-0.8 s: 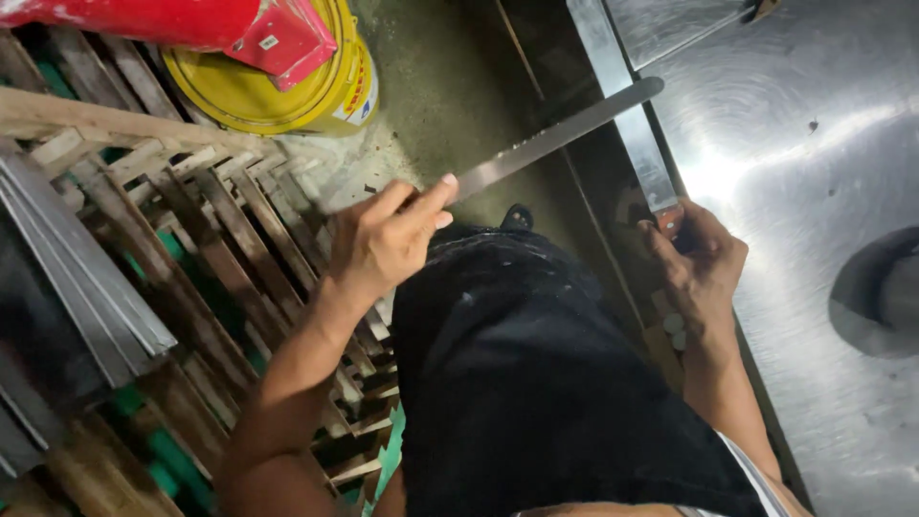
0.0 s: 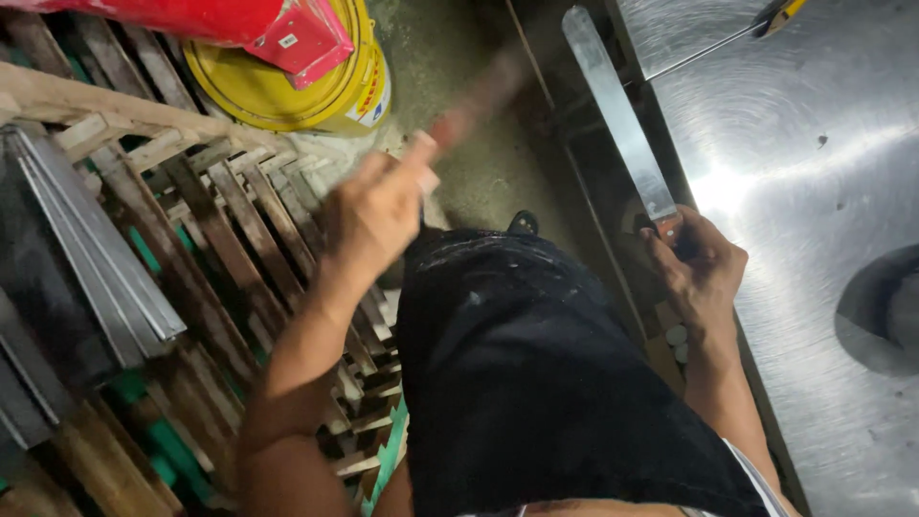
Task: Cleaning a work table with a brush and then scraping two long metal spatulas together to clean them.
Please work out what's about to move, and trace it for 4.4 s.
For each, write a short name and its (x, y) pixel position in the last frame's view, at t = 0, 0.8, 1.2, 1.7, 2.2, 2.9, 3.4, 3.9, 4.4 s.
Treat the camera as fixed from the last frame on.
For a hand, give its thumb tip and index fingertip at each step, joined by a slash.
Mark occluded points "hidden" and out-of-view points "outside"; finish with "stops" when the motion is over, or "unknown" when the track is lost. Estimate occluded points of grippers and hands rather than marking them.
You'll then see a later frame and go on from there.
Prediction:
long metal spatula with light wooden handle: (471, 109) (590, 202) (503, 83) (592, 144) (615, 190) (654, 181) (627, 148) (560, 100) (529, 118)
long metal spatula with dark wooden handle: (632, 144) (639, 127) (680, 136) (647, 141) (646, 131) (638, 136) (641, 144) (533, 186) (556, 164)
left hand: (420, 183)/(431, 144) (498, 226)/(513, 195) (450, 179)/(449, 139) (514, 220)/(524, 188) (509, 214)/(527, 185) (540, 210)/(557, 174) (521, 192)/(527, 157) (494, 177)/(473, 144) (474, 179)/(460, 150)
right hand: (648, 234)/(665, 209) (638, 229)/(656, 208) (666, 224)/(662, 204) (655, 235)/(637, 223) (655, 247)/(638, 231) (643, 248)/(631, 233) (650, 253)/(635, 237) (593, 259)/(588, 217) (618, 241)/(614, 197)

